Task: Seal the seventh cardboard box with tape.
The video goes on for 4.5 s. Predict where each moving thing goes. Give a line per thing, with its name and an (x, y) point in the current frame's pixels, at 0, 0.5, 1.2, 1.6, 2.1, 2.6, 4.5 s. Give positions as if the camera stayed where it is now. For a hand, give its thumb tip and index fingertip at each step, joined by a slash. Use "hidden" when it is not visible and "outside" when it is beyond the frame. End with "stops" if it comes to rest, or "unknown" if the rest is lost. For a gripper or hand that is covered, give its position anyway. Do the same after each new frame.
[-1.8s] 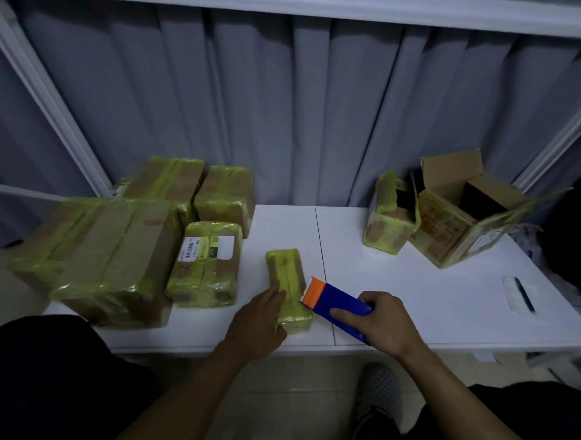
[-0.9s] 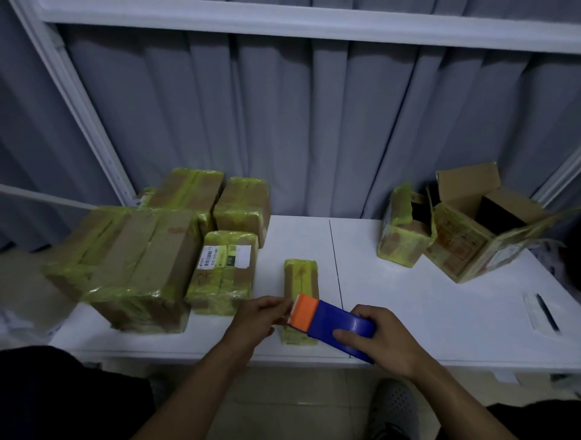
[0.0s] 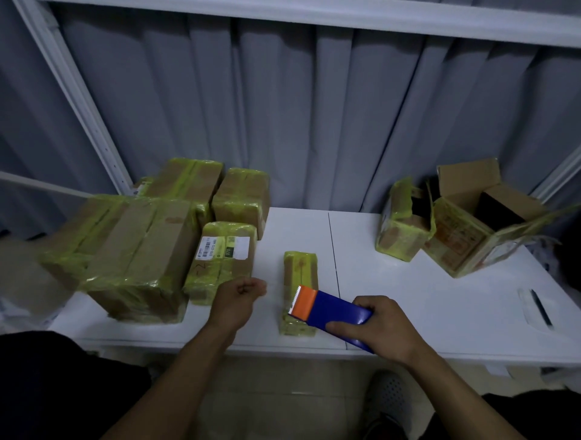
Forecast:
blue and orange tape dispenser: (331, 314) (328, 326) (323, 322) (323, 323) (324, 324) (325, 326) (343, 332)
left hand: (265, 287)/(266, 283) (257, 313)/(258, 311) (267, 316)/(269, 316) (278, 318)/(271, 311) (280, 319)/(285, 311) (292, 330)/(296, 309) (287, 321)/(293, 309)
right hand: (330, 326)/(342, 315) (322, 327)/(341, 324) (314, 323)/(334, 312) (315, 323)/(334, 311) (315, 324)/(335, 311) (317, 327)/(335, 312) (335, 335)/(354, 324)

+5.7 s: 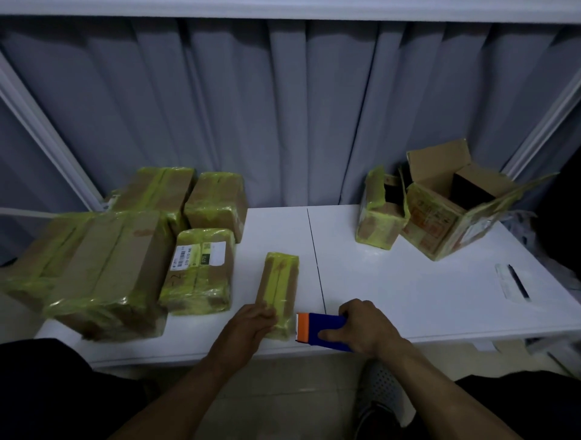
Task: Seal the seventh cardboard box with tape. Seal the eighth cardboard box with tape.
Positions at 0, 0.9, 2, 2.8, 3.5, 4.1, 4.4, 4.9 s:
blue and orange tape dispenser: (327, 330) (314, 328) (324, 299) (322, 215) (347, 195) (437, 206) (427, 201) (348, 221)
small narrow cardboard box: (277, 294) (269, 292) (272, 287) (269, 231) (254, 211) stops
medium oblong cardboard box: (382, 210) (382, 210) (382, 210) (382, 210) (382, 210) (384, 211) (369, 221) (314, 276)
left hand: (270, 330)/(276, 316) (275, 324)/(276, 315) (292, 319)/(277, 286) (274, 243)/(279, 229) (300, 215)/(296, 197) (385, 220)/(385, 187) (363, 213)/(369, 192) (275, 264)/(300, 248)
right hand: (317, 335)/(337, 323) (302, 330)/(322, 315) (317, 300)/(337, 298) (314, 208)/(335, 223) (345, 187)/(356, 209) (436, 199)/(440, 220) (424, 194)/(428, 213) (346, 204)/(354, 227)

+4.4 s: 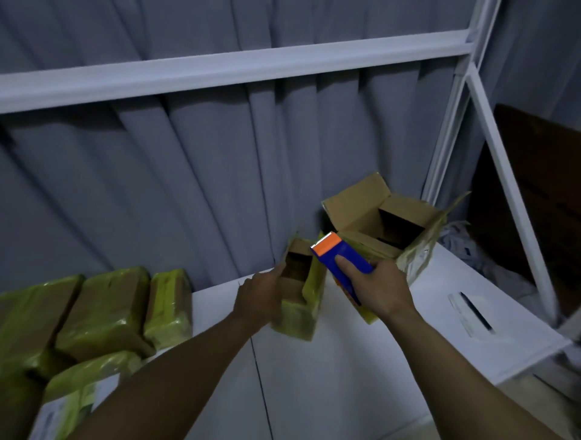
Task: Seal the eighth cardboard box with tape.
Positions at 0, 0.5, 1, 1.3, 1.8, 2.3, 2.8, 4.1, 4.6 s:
blue and orange tape dispenser: (345, 265) (248, 329) (223, 351) (208, 374) (197, 388) (198, 402) (206, 402) (197, 413) (202, 417)
medium oblong cardboard box: (300, 290) (225, 416) (210, 433) outside outside stops
left hand: (284, 290)/(288, 260) (166, 414)/(199, 377) (198, 424)/(201, 398) outside/(189, 415) outside/(173, 435) (132, 412)/(148, 412) (154, 421)/(160, 413) outside outside
right hand: (339, 259)/(351, 278) (237, 309)/(260, 332) (212, 333)/(236, 352) (188, 370)/(222, 373) (174, 381)/(219, 383) (164, 402)/(215, 388) (189, 394)/(219, 392) (161, 420)/(212, 390) (164, 435)/(215, 385)

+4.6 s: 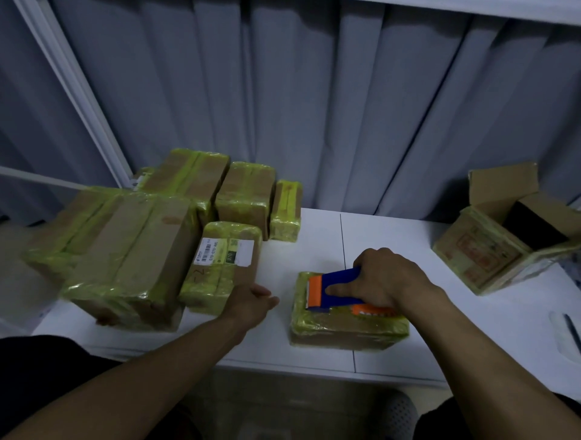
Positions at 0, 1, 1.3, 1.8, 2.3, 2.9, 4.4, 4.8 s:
blue and orange tape dispenser: (347, 291) (350, 288) (353, 285) (380, 285) (372, 289) (354, 283) (377, 295) (380, 307)
medium oblong cardboard box: (348, 315) (348, 315) (353, 313) (360, 313) (340, 302) (322, 291) (319, 282) (321, 283)
left hand: (279, 297)/(271, 295) (318, 319)/(311, 271) (317, 322)/(322, 273) (320, 320)/(318, 270) (294, 289)/(306, 259) (307, 298)/(301, 253) (299, 296)/(316, 262) (305, 296)/(321, 262)
right hand: (324, 288)/(354, 276) (344, 283)/(358, 282) (347, 272)/(362, 284) (380, 272)/(391, 284) (363, 265)/(385, 294) (348, 263)/(351, 282) (377, 272)/(381, 298) (376, 286)/(378, 309)

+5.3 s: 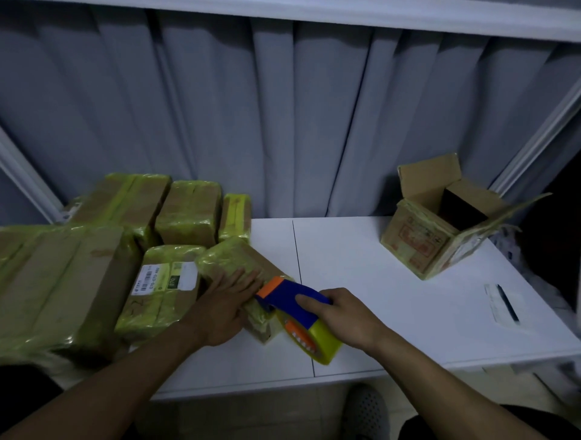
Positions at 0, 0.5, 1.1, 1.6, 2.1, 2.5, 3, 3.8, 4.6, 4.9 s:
blue and orange tape dispenser: (300, 308) (320, 330) (319, 332) (335, 349) (318, 334) (313, 336) (316, 343) (332, 311) (298, 325) (295, 324)
left hand: (241, 308)/(261, 276) (250, 310)/(267, 278) (267, 318)/(286, 288) (274, 317)/(287, 288) (269, 313)/(283, 282) (270, 313)/(284, 283) (273, 318)/(286, 285) (259, 323)/(270, 296) (252, 306)/(259, 302) (246, 299)/(256, 304)
right hand: (297, 294)/(304, 316) (313, 316)/(326, 340) (312, 322)/(324, 340) (321, 332)/(341, 355) (300, 319)/(320, 338) (294, 323)/(323, 339) (299, 318)/(320, 337) (329, 307)/(348, 326) (291, 354)/(309, 329) (289, 354)/(304, 329)

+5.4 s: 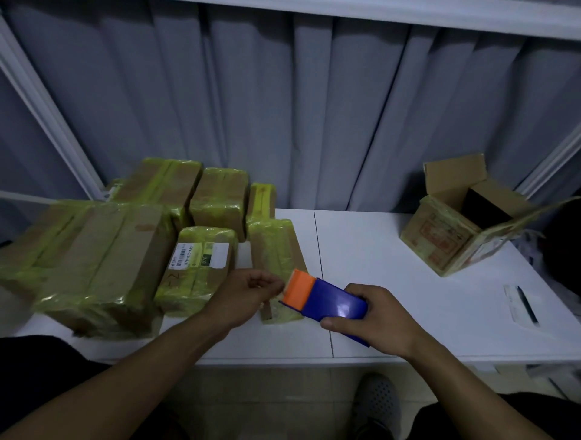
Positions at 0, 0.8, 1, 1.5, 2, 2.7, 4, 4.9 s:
blue and orange tape dispenser: (325, 302) (316, 301) (307, 305) (305, 295) (307, 297) (309, 297) (330, 295) (331, 309)
medium oblong cardboard box: (278, 269) (278, 269) (278, 269) (278, 269) (278, 269) (278, 269) (287, 268) (289, 267)
left hand: (279, 282)/(283, 284) (229, 285)/(232, 287) (228, 298)/(231, 300) (236, 299)/(240, 301) (260, 294)/(258, 293) (267, 302)/(274, 281) (260, 294)/(275, 279) (265, 303)/(282, 286)
right hand: (322, 321)/(337, 311) (316, 307)/(332, 300) (300, 303)/(326, 304) (290, 298)/(319, 282) (294, 299)/(321, 281) (297, 299)/(321, 281) (318, 302)/(341, 286) (322, 314)/(345, 305)

